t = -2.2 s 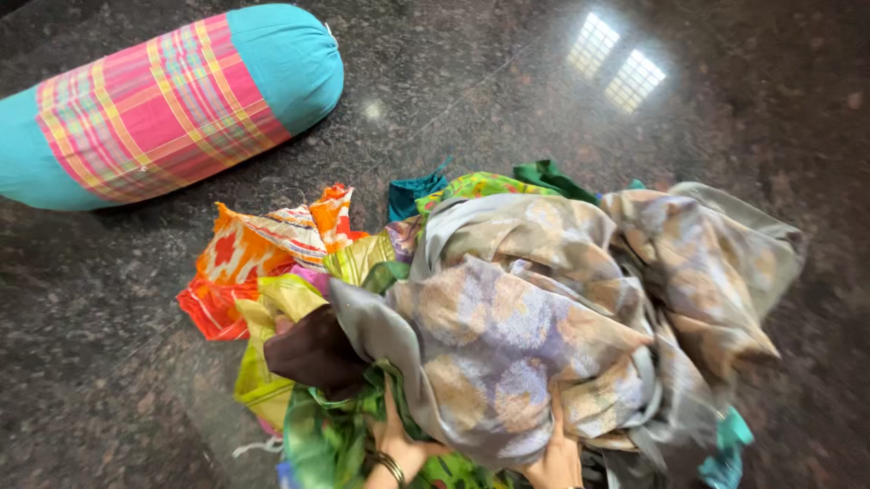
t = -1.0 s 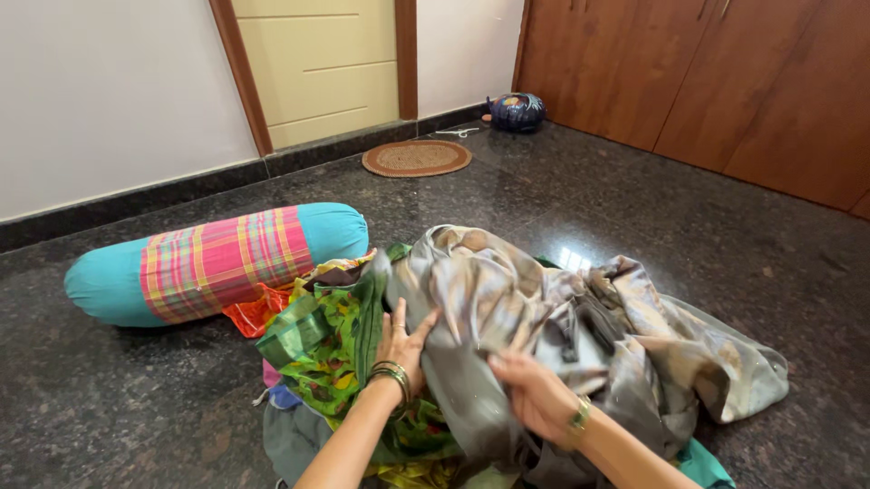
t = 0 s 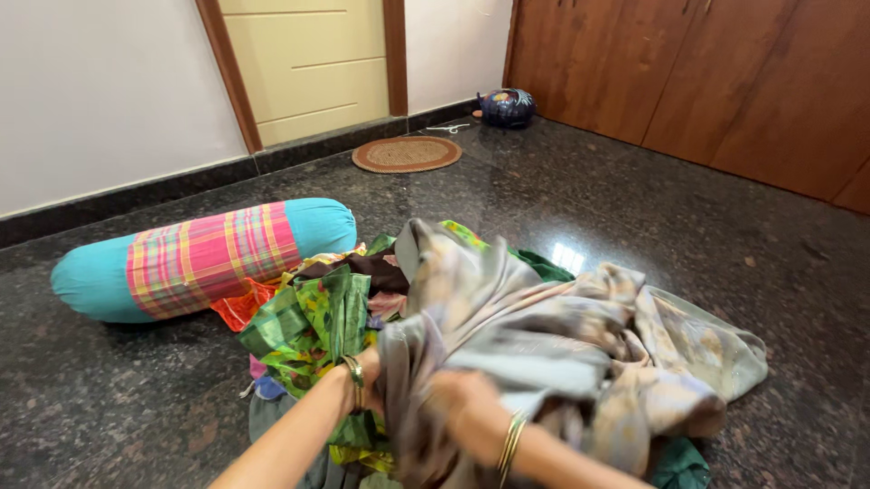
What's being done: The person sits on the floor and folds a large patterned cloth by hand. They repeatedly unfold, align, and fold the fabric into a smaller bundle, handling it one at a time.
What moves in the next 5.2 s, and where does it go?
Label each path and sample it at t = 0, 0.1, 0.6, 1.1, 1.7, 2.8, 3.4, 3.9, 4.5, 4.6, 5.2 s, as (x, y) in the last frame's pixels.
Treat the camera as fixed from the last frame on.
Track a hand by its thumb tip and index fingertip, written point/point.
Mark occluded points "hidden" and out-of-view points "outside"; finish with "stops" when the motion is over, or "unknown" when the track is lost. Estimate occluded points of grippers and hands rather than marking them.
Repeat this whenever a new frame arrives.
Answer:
grey floral-patterned saree: (557, 360) (558, 371) (473, 430) (398, 468) (419, 266) (394, 383) (333, 470) outside outside outside outside
left hand: (413, 335)/(428, 374) (426, 367)/(439, 370) (293, 410)/(301, 406) (179, 394)/(202, 377) (115, 274)/(87, 234) (367, 334)/(372, 331) outside outside outside (93, 446)/(100, 353) (213, 417)/(226, 383)
right hand: (447, 407)/(432, 390) (406, 446)/(382, 430) outside/(512, 406) (486, 481)/(495, 464) (597, 202)/(604, 196) (385, 355)/(379, 302) (462, 406)/(434, 312) (593, 389)/(569, 395) (625, 266)/(596, 246) (581, 285)/(569, 270) (538, 461)/(534, 427)

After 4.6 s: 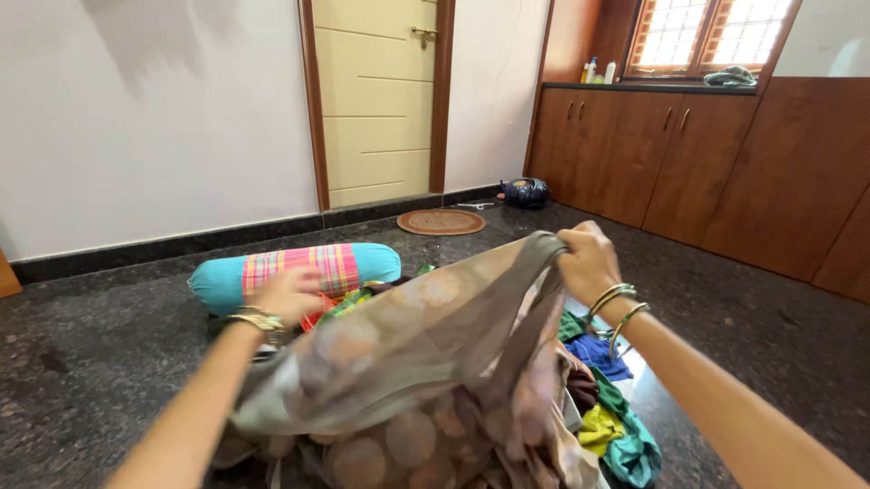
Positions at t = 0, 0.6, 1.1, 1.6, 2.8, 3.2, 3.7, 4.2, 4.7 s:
grey floral-patterned saree: (421, 374) (434, 396) (423, 430) (458, 357) (410, 320) (437, 312) (380, 359) (381, 376) (403, 350)
left hand: (331, 303)/(328, 271) (362, 323)/(369, 308) (409, 452)/(389, 394) (367, 299)/(364, 294) (453, 331)/(464, 321) (316, 340)/(335, 336) (281, 416)/(273, 402) (430, 471)/(432, 448) (480, 483)/(463, 416)
right hand: (563, 249)/(558, 244) (547, 407)/(545, 383) (502, 457)/(500, 461) (550, 291)/(555, 285) (508, 253)/(517, 241) (575, 151)/(568, 136) (573, 334)/(577, 329) (551, 450)/(550, 434) (483, 400)/(477, 405)

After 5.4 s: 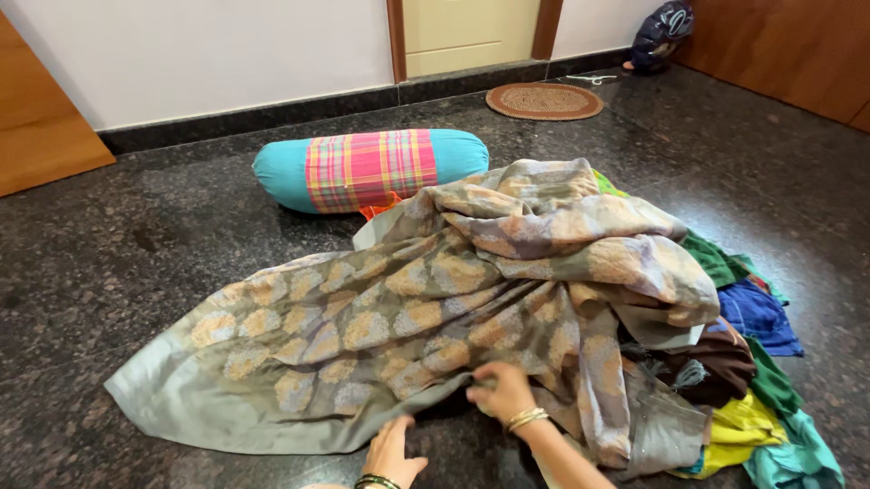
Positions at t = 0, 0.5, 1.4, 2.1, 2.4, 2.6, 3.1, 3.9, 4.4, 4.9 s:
grey floral-patterned saree: (415, 312) (406, 300) (593, 300) outside (833, 379) (817, 433) outside outside hidden hidden
left hand: (425, 461)/(408, 415) (426, 417)/(417, 382) (516, 112)/(540, 90) (539, 185)/(542, 180) (426, 154)/(422, 146) (427, 206)/(423, 194) (587, 165)/(603, 228) outside/(221, 487) unknown
right hand: (471, 395)/(478, 378) (510, 390)/(514, 384) outside unknown

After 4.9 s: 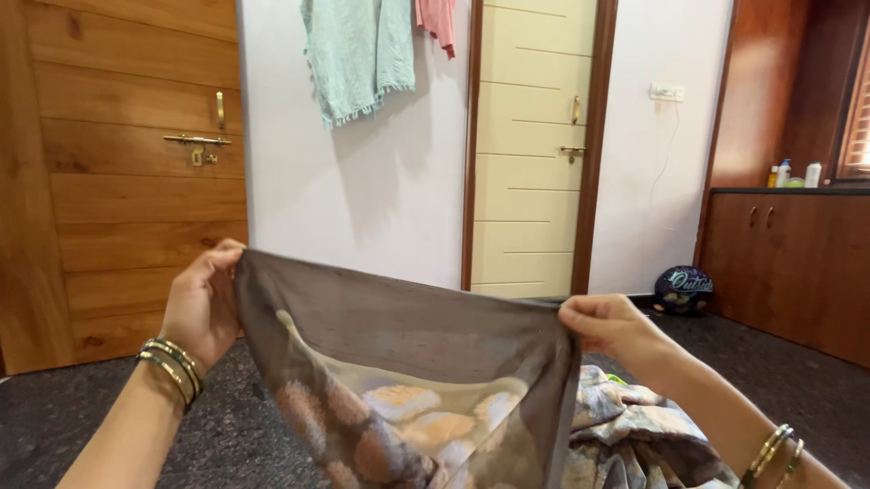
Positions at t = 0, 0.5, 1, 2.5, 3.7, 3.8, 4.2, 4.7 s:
grey floral-patterned saree: (421, 387) (467, 381) (538, 358) (580, 357) (494, 417) (500, 433) (532, 429) (476, 407)
left hand: (229, 250)/(243, 253) (343, 255)/(346, 261) (471, 271)/(472, 276) (548, 350)/(560, 361) (529, 351)/(532, 354) (502, 383)/(518, 363) (391, 407)/(383, 404) (317, 311)/(338, 310)
right hand: (562, 315)/(556, 333) (597, 343)/(595, 358) (630, 297)/(634, 292) (656, 215)/(650, 216) (527, 388)/(531, 352) (530, 383)/(518, 365) (706, 381)/(695, 365) (737, 434)/(728, 420)

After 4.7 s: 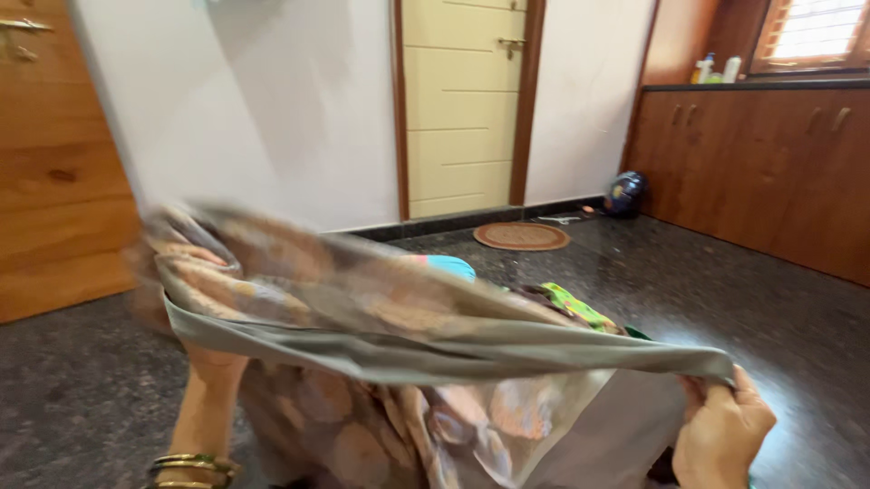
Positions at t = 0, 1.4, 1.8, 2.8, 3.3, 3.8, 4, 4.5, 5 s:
grey floral-patterned saree: (428, 367) (441, 366) (585, 263) hidden hidden hidden hidden hidden hidden
left hand: (208, 263)/(240, 259) (492, 255)/(497, 254) (749, 121)/(724, 140) unknown
right hand: (711, 369)/(702, 356) (552, 348)/(551, 303) (675, 246)/(681, 245) unknown

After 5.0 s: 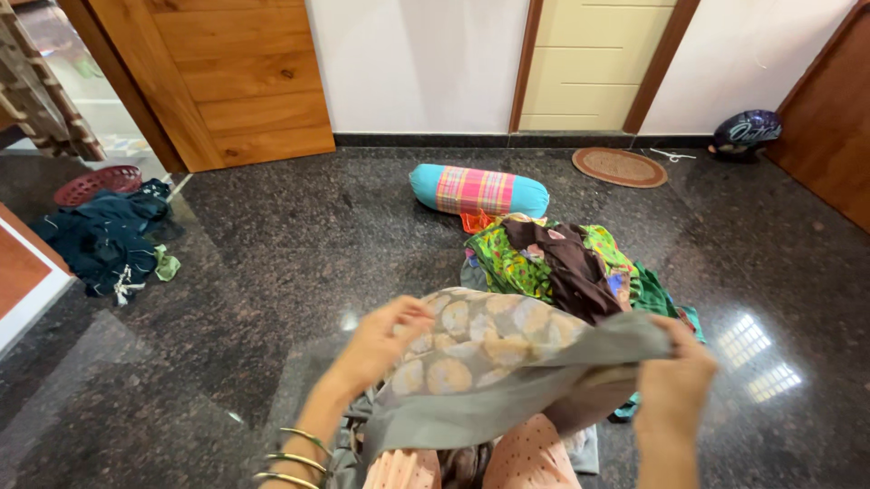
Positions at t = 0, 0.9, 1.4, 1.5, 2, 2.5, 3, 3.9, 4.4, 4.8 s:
grey floral-patterned saree: (483, 374) (476, 391) (506, 370) (518, 376) (483, 323) (464, 388) (509, 369) (637, 380) (501, 427) (490, 433)
left hand: (428, 326)/(432, 317) (498, 295)/(502, 296) (382, 351)/(392, 343) (350, 343)/(358, 335) (391, 216)/(412, 187) (512, 347)/(514, 333) (409, 322)/(412, 306) (498, 270)/(505, 253) (567, 386)/(575, 366) (510, 368)/(515, 350)
right hand: (652, 358)/(645, 309) (546, 351)/(576, 298) (714, 335)/(708, 329) (770, 350)/(758, 346) outside (521, 361)/(524, 327) (658, 358)/(646, 350) outside (600, 409)/(611, 383) (596, 434)/(582, 422)

